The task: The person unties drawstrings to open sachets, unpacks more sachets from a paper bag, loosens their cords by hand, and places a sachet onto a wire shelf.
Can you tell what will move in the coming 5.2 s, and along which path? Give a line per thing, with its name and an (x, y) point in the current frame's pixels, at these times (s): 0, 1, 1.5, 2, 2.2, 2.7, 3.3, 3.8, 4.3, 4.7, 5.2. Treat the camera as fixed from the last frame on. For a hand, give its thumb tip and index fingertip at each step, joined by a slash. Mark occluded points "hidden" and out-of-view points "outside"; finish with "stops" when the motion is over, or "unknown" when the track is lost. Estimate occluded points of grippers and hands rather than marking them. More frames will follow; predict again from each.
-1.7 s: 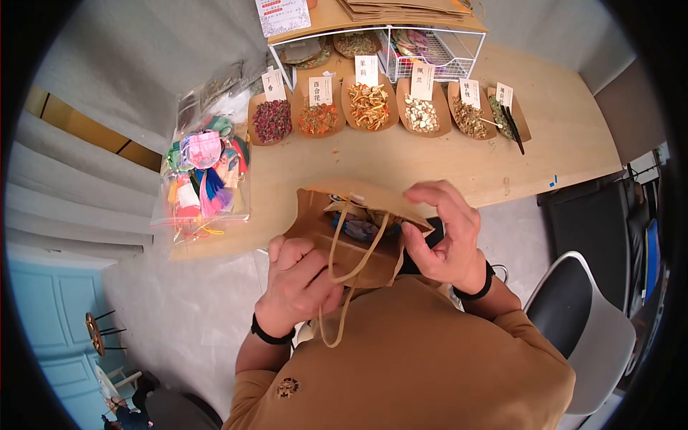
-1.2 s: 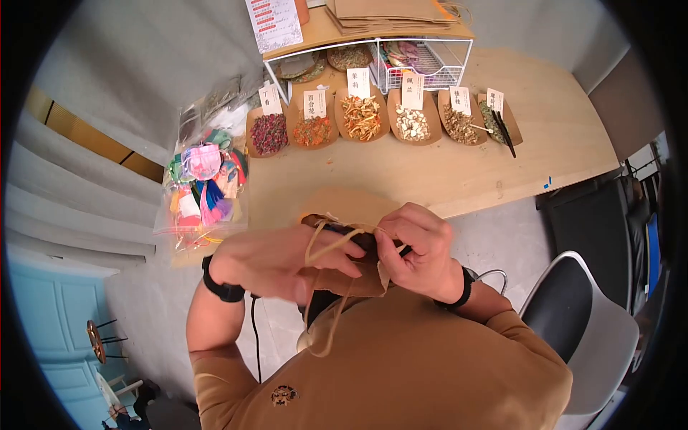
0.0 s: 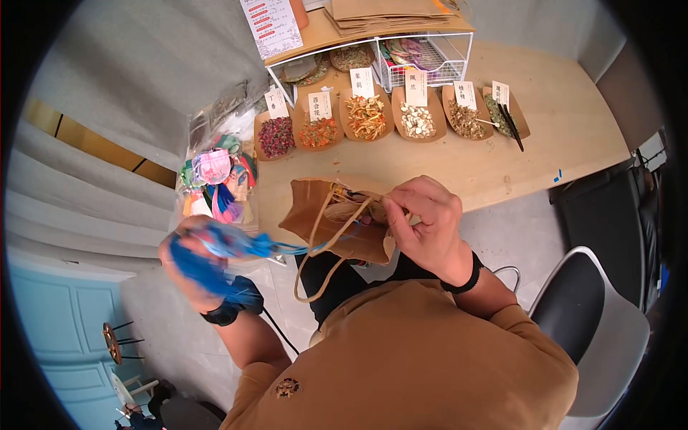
brown paper bag with handles: (342, 220) (340, 217) (346, 210) (339, 205) (335, 206) (341, 205) (340, 219) (346, 217) (343, 212) (345, 209) (344, 215)
blue sachet with blue tassel: (224, 243) (287, 215) stops
pale patterned sachet with yellow tassel: hidden hidden (354, 205) (235, 201) (271, 202) (266, 207) stops
cream-gold sachet with cream tassel: hidden hidden hidden hidden hidden hidden hidden (287, 202) (254, 201) (247, 197) (247, 197)
left hand: (213, 236)/(214, 230) (341, 217)/(352, 210) (311, 218)/(333, 197) (226, 210)/(223, 202) (256, 208)/(254, 205) (288, 231)/(304, 225) (384, 233)/(392, 224) (277, 234)/(280, 216) (252, 209)/(247, 198) (320, 249)/(331, 241) (378, 223)/(385, 211)
right hand: (393, 203)/(393, 202) (384, 200)/(383, 201) (394, 188)/(395, 190) (394, 181)/(394, 185) (392, 182)/(392, 186) (389, 185)/(389, 188) (379, 208)/(381, 210) (396, 188)/(397, 190) (396, 184)/(397, 187) (392, 188)/(392, 191) (385, 209)/(387, 214)

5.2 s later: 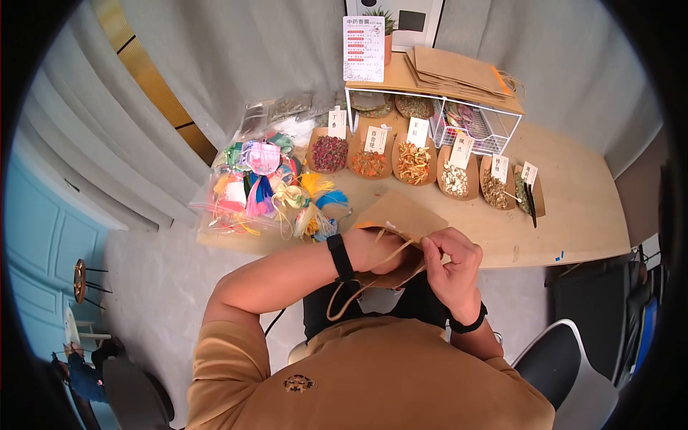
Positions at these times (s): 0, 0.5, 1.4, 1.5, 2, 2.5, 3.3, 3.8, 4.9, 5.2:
brown paper bag with handles: (396, 234) (389, 233) (395, 228) (396, 229) (404, 236) (405, 242) (415, 225) (400, 231) (428, 232) (441, 235)
pink sachet with pink tassel: hidden hidden hidden hidden (306, 204) (344, 212) stops
green sachet with yellow tassel: hidden hidden hidden hidden (424, 241) (424, 242) hidden hidden (342, 198) (358, 193)
left hand: (410, 253)/(417, 246) (413, 254)/(421, 242) (404, 255)/(414, 241) (398, 256)/(409, 243) (309, 211)/(308, 187) (328, 202)/(326, 182) (412, 275)/(421, 265) (416, 257)/(428, 241) (327, 212)/(333, 200) (364, 209)/(369, 198)
right hand: (431, 238)/(430, 242) (418, 246)/(419, 249) (426, 240)/(427, 243) (427, 239)/(428, 242) (450, 225)/(449, 228) (451, 228)/(451, 230) (426, 248)/(427, 244) (408, 261)/(408, 260) (471, 224)/(470, 225) (484, 228)/(482, 229)

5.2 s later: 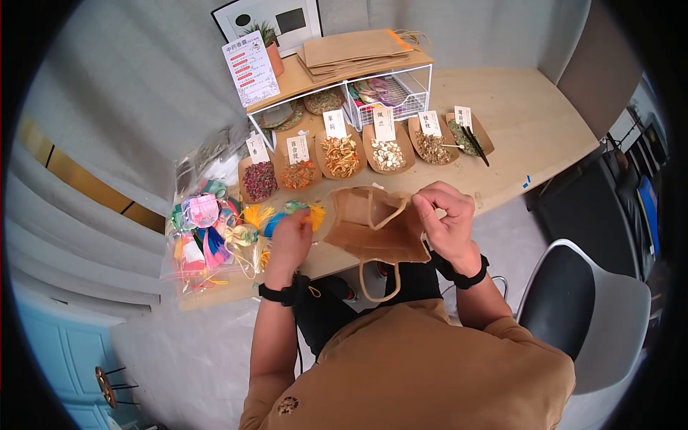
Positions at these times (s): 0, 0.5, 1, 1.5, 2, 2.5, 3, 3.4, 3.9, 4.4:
brown paper bag with handles: (376, 224) (379, 223) (382, 231) (365, 222) (511, 54) (457, 53) (442, 59) (442, 64) (443, 69) (445, 71)
left hand: (305, 222)/(306, 211) (339, 248)/(328, 219) (329, 242)/(329, 241) (314, 236)/(314, 236) (359, 243)/(349, 252) (360, 248)/(349, 258) (358, 248)/(349, 258) stops
right hand: (418, 199)/(418, 200) (420, 194)/(421, 199) (437, 225)/(420, 195) (417, 227)/(428, 223) (540, 77)/(534, 87) (472, 57)/(474, 63) (454, 68)/(456, 75) (454, 75)/(455, 84) (454, 76)/(456, 85) (463, 75)/(477, 75)

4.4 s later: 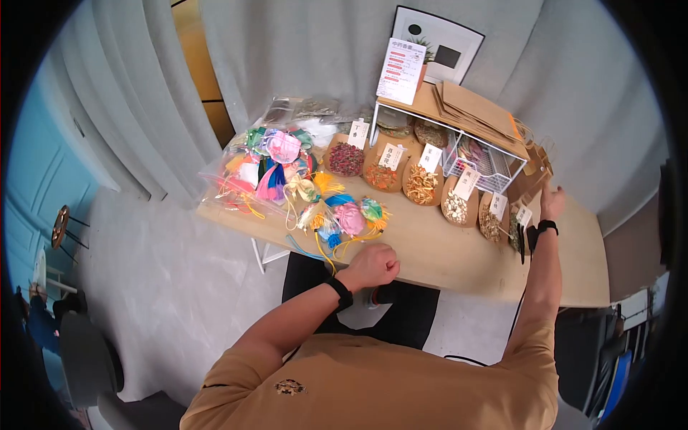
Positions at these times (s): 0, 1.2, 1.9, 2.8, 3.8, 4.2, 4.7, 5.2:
green sachet with yellow tassel: (371, 210) (376, 186) (399, 179) (397, 180) (393, 183) stops
left hand: (397, 263)/(385, 265) (389, 328)/(379, 330) (456, 374)/(465, 374) (455, 377)/(465, 376) (456, 373)/(463, 367) (452, 372)/(460, 361) (449, 370)/(454, 366) (453, 373)/(458, 371)
right hand: (544, 183)/(553, 190) (381, 201)/(387, 202) (414, 186)/(406, 186) (410, 188)/(404, 189) (408, 189)/(398, 188) stops

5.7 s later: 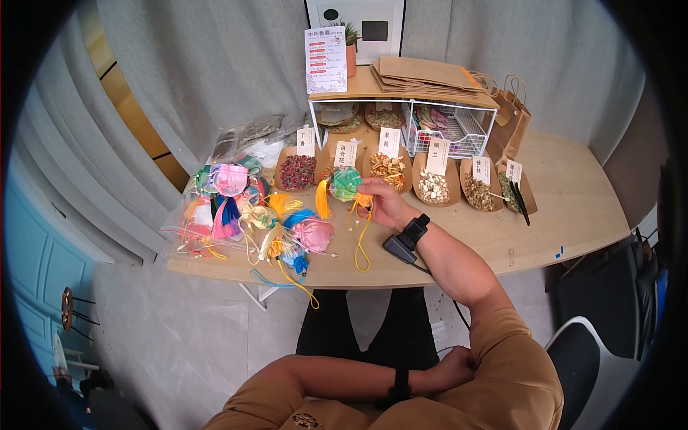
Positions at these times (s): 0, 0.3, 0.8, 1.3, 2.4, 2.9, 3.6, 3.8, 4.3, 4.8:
left hand: (481, 375)/(485, 368) (480, 373)/(483, 367) (480, 373)/(485, 366) (481, 372)/(484, 369) (478, 372)/(483, 367) (474, 376)/(475, 375) (471, 379)/(478, 374) (474, 378)/(480, 373) (488, 372)/(494, 357) (490, 371)/(493, 354)

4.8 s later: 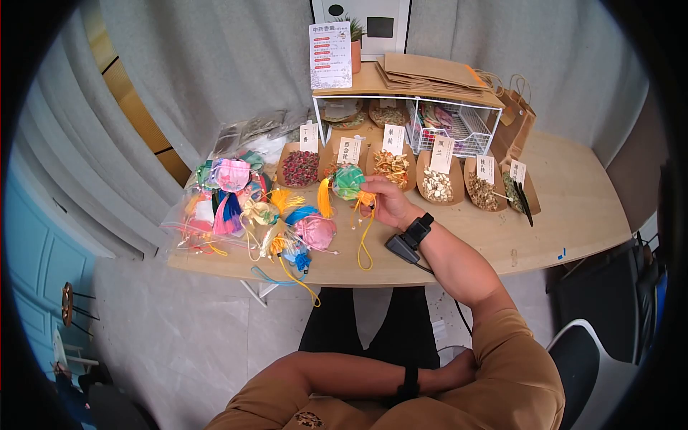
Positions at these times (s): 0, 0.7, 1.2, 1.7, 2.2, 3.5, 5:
green sachet with yellow tassel: (348, 182) (349, 181) (349, 181) (351, 178) (363, 172) (359, 185) (362, 194)
left hand: (490, 373)/(494, 355) (492, 371)/(496, 348) (477, 377)/(486, 369) (468, 363)/(471, 350) (362, 183)/(354, 177) (368, 202)/(369, 174) (363, 199)/(364, 180)
right hand: (364, 184)/(353, 187) (365, 182)/(353, 187) (364, 181)/(354, 185) (367, 178)/(358, 183) (375, 170)/(368, 181) (368, 178)/(364, 192) (402, 157)/(388, 173)

